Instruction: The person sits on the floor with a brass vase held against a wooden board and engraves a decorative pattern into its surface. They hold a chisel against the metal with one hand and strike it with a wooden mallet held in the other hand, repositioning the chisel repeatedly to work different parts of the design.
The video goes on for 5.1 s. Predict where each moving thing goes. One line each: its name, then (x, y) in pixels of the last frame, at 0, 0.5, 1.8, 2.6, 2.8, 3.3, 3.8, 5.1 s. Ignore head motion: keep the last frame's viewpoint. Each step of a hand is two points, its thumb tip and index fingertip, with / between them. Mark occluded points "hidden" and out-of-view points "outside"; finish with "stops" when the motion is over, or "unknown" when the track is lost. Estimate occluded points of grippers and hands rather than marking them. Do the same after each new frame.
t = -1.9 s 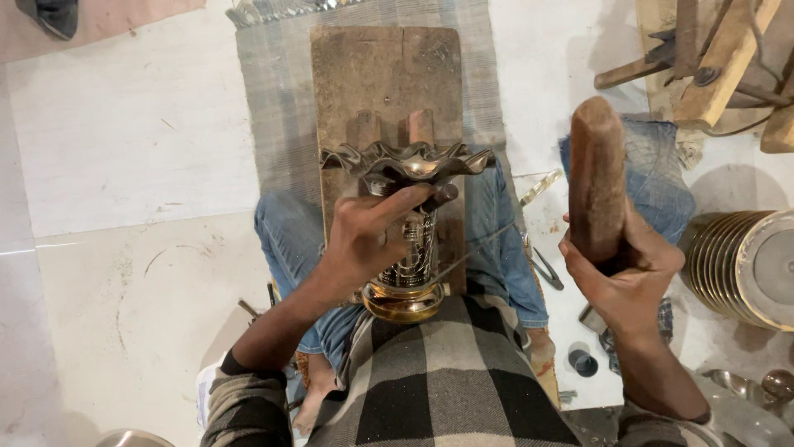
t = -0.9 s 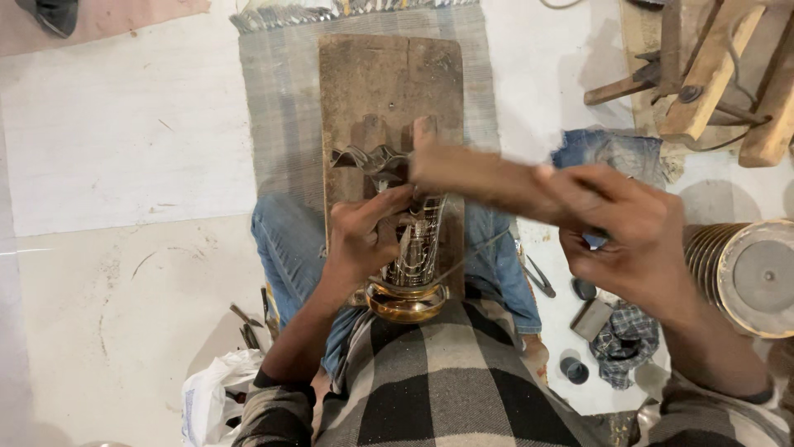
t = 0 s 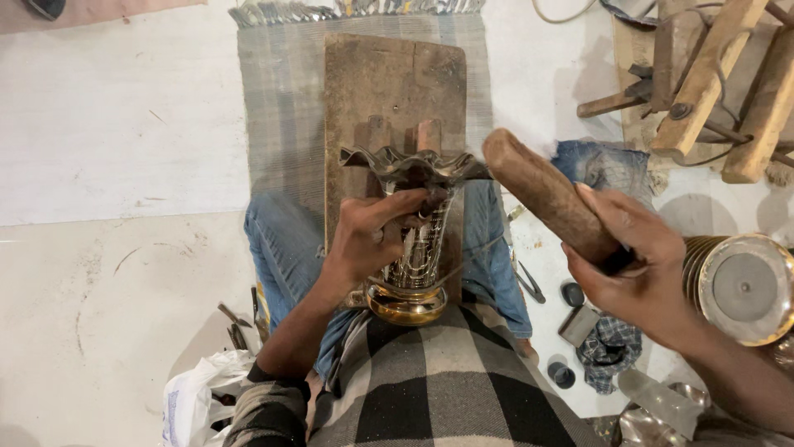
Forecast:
wooden mallet stick: (556, 202) (539, 214) (529, 213) (510, 221) (525, 211) (548, 217) (574, 207) (573, 202)
dark-handled engraving chisel: (431, 201) (434, 201) (415, 188) (434, 201) (436, 198) (456, 202) (462, 194) (455, 179)
left hand: (396, 227)/(424, 192) (396, 214)/(430, 190) (418, 203)/(421, 177) (392, 213)/(431, 184) (391, 217)/(429, 185) (409, 210)/(450, 187) (420, 206)/(456, 177) (433, 183)/(450, 171)
right hand: (583, 255)/(567, 198) (574, 263)/(567, 198) (511, 254)/(537, 199) (540, 260)/(554, 214) (559, 251)/(567, 204) (567, 260)/(573, 208) (581, 257)/(588, 206) (600, 239)/(610, 190)

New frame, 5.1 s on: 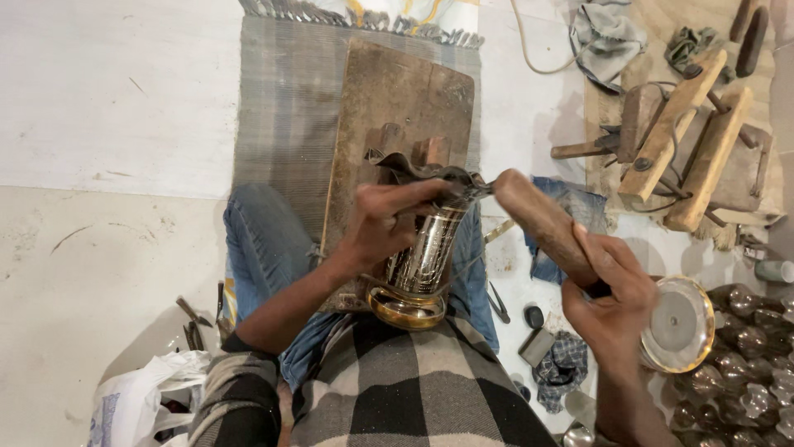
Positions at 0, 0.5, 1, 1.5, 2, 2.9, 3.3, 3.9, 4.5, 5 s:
dark-handled engraving chisel: (448, 196) (240, 235) (251, 245) (259, 242) (249, 265) (359, 152) (334, 181) (343, 174) (336, 162) (366, 179)
small flat brass-colored strip: (499, 231) (499, 231) (501, 220) (495, 223) (488, 223) (467, 225) (460, 226) (449, 229) (441, 204) (464, 213)
left hand: (425, 198)/(445, 188) (258, 228)/(246, 215) (261, 228)/(252, 214) (253, 224)/(263, 215) (250, 240)/(260, 241) (417, 139)/(403, 135) (397, 152)/(365, 106) (415, 134)/(400, 126) (381, 127)/(384, 119) (431, 150)/(403, 124)
right hand: (570, 266)/(584, 223) (458, 370)/(453, 361) (481, 227)/(487, 235) (491, 211)/(492, 217) (431, 232)/(417, 227) (449, 223)/(434, 225) (431, 235)/(419, 234) (441, 215)/(416, 224) (450, 237)/(428, 213) (434, 212)/(420, 215)

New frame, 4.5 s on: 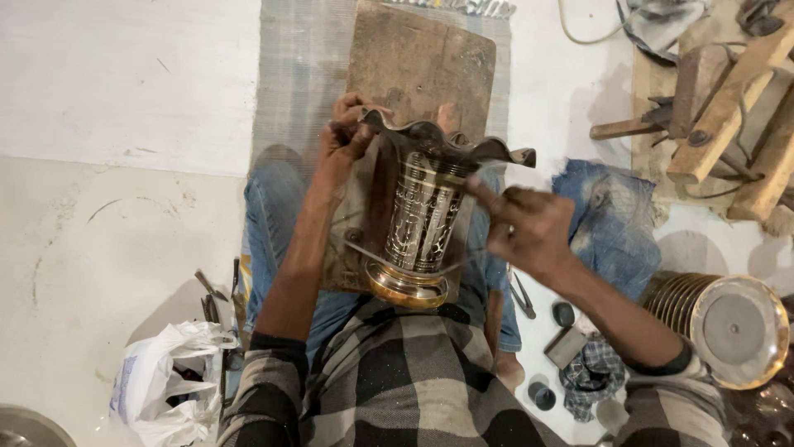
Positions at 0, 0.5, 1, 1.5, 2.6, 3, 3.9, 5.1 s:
dark-handled engraving chisel: (345, 135) (371, 150) (349, 129) (340, 132) (363, 135) (354, 123) (366, 130) (331, 159)
small flat brass-colored strip: (457, 183) (478, 189) (466, 200) (480, 192) (464, 198) (469, 212) (467, 210) (397, 220)
left hand: (392, 97)/(396, 89) (440, 117)/(412, 90) (408, 98)/(405, 89) (413, 104)/(396, 80) (388, 94)/(405, 104) (392, 86)/(401, 89) (411, 107)/(410, 87) (376, 138)/(367, 124)
right hand: (468, 221)/(444, 193) (449, 191)/(432, 193) (456, 204)/(431, 194) (462, 202)/(442, 188) (489, 238)/(451, 220) (457, 213)/(441, 202) (469, 220)/(458, 197) (443, 242)/(399, 222)

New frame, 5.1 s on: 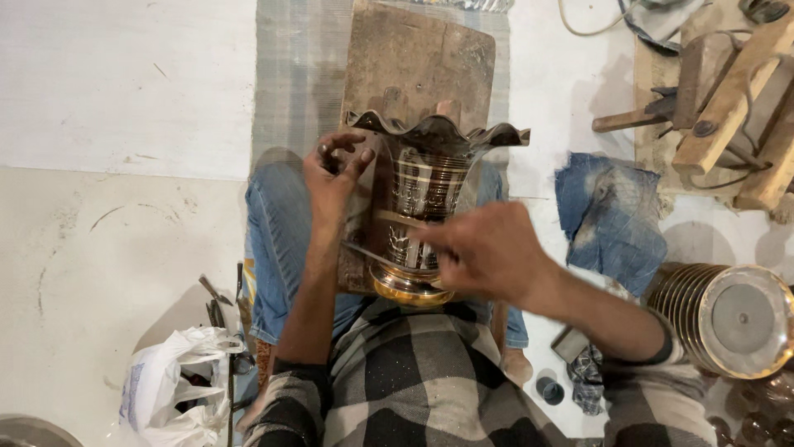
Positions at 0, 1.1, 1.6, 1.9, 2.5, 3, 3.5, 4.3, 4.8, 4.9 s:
wooden mallet stick: hidden hidden hidden hidden hidden (585, 295) (553, 198) (354, 144) (366, 196) (409, 216)
dark-handled engraving chisel: (331, 160) (324, 232) (336, 206) (371, 212) (398, 235) (413, 242) (364, 218) (409, 238) (408, 256) (409, 256)
small flat brass-colored strip: (399, 220) (508, 202) (518, 273) stops
left hand: (376, 137)/(366, 124) (338, 230)/(334, 217) (366, 211)/(348, 191) (395, 228)/(390, 206) (407, 251)/(413, 227) (405, 250)/(415, 227) (391, 237)/(380, 209) (403, 243)/(407, 229) (393, 249)/(408, 231) (393, 249)/(407, 231)
right hand: (447, 240)/(401, 221) (496, 204)/(503, 167) (438, 188)/(425, 159) (474, 215)/(482, 183) (494, 381)/(503, 372) (516, 352)/(530, 319) (483, 295)/(494, 291) (523, 284)/(523, 218) (570, 284)/(557, 226) (538, 268)/(510, 189)

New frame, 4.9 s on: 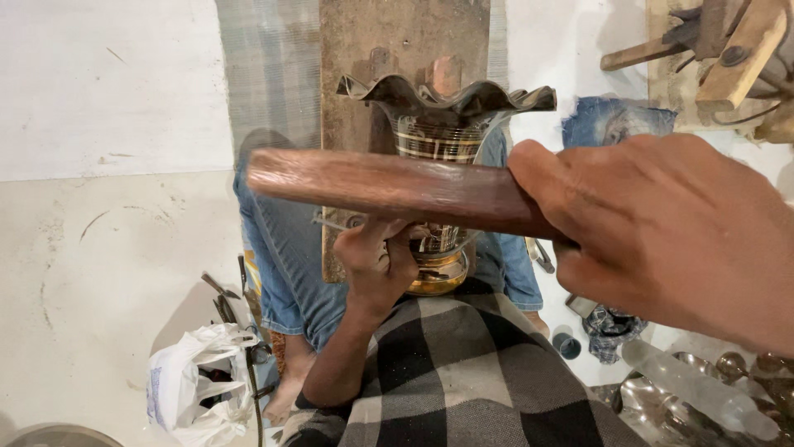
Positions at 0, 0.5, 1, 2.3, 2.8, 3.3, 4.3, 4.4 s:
wooden mallet stick: (409, 192) (361, 176) (398, 183) (422, 159) (427, 144) (408, 166) (416, 162) (394, 142)
dark-handled engraving chisel: (413, 231) (419, 230) (421, 232) (416, 211) (427, 205) (420, 212) (425, 209) (427, 210)
left hand: (395, 225)/(409, 206) (398, 224)/(414, 198) (401, 222)/(417, 213) (408, 207)/(412, 191) (398, 207)/(418, 183) (412, 202)/(415, 181) (414, 204)/(425, 189) (414, 202)/(429, 197)
right hand: (554, 235)/(518, 151) (551, 229)/(519, 155) (578, 242)/(549, 172) (579, 223)/(566, 175) (538, 242)/(529, 192) (550, 223)/(533, 168) (561, 234)/(551, 189) (572, 237)/(562, 201)

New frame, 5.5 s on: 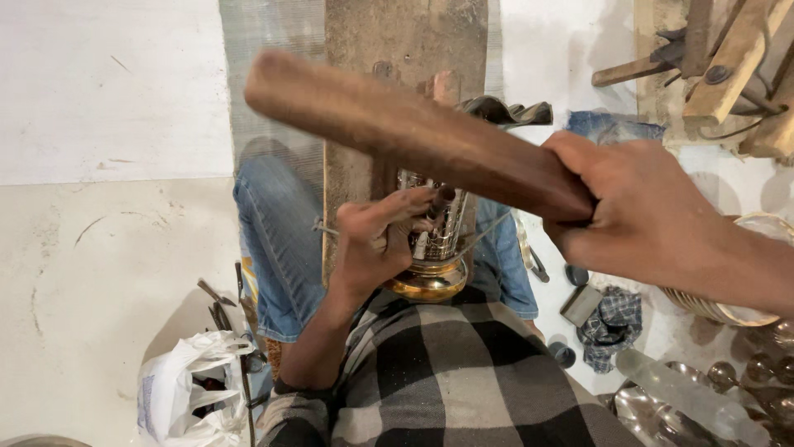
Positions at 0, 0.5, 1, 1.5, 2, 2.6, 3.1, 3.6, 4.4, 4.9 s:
wooden mallet stick: (419, 137) (414, 163) (438, 155) (549, 219) (574, 199) (630, 204) (585, 217) (571, 238) (693, 274) (570, 243)
dark-handled engraving chisel: (438, 204) (426, 209) (417, 202) (458, 190) (469, 200) (471, 206) (471, 210) (469, 216) (478, 211) (463, 214)
left hand: (410, 210)/(429, 190) (405, 207)/(419, 191) (406, 203)/(418, 182) (410, 187)/(463, 166) (413, 195)/(474, 174) (423, 207)/(471, 186) (422, 212)/(472, 193) (414, 206)/(478, 197) (413, 210)/(480, 191) (402, 203)/(468, 194)
right hand: (557, 231)/(559, 199) (551, 216)/(553, 180) (571, 218)/(568, 182) (504, 252)/(512, 252) (547, 247)/(572, 243) (608, 234)/(625, 212) (601, 252)/(613, 237) (607, 272)/(625, 238) (583, 261)/(605, 259) (572, 264)/(583, 254)

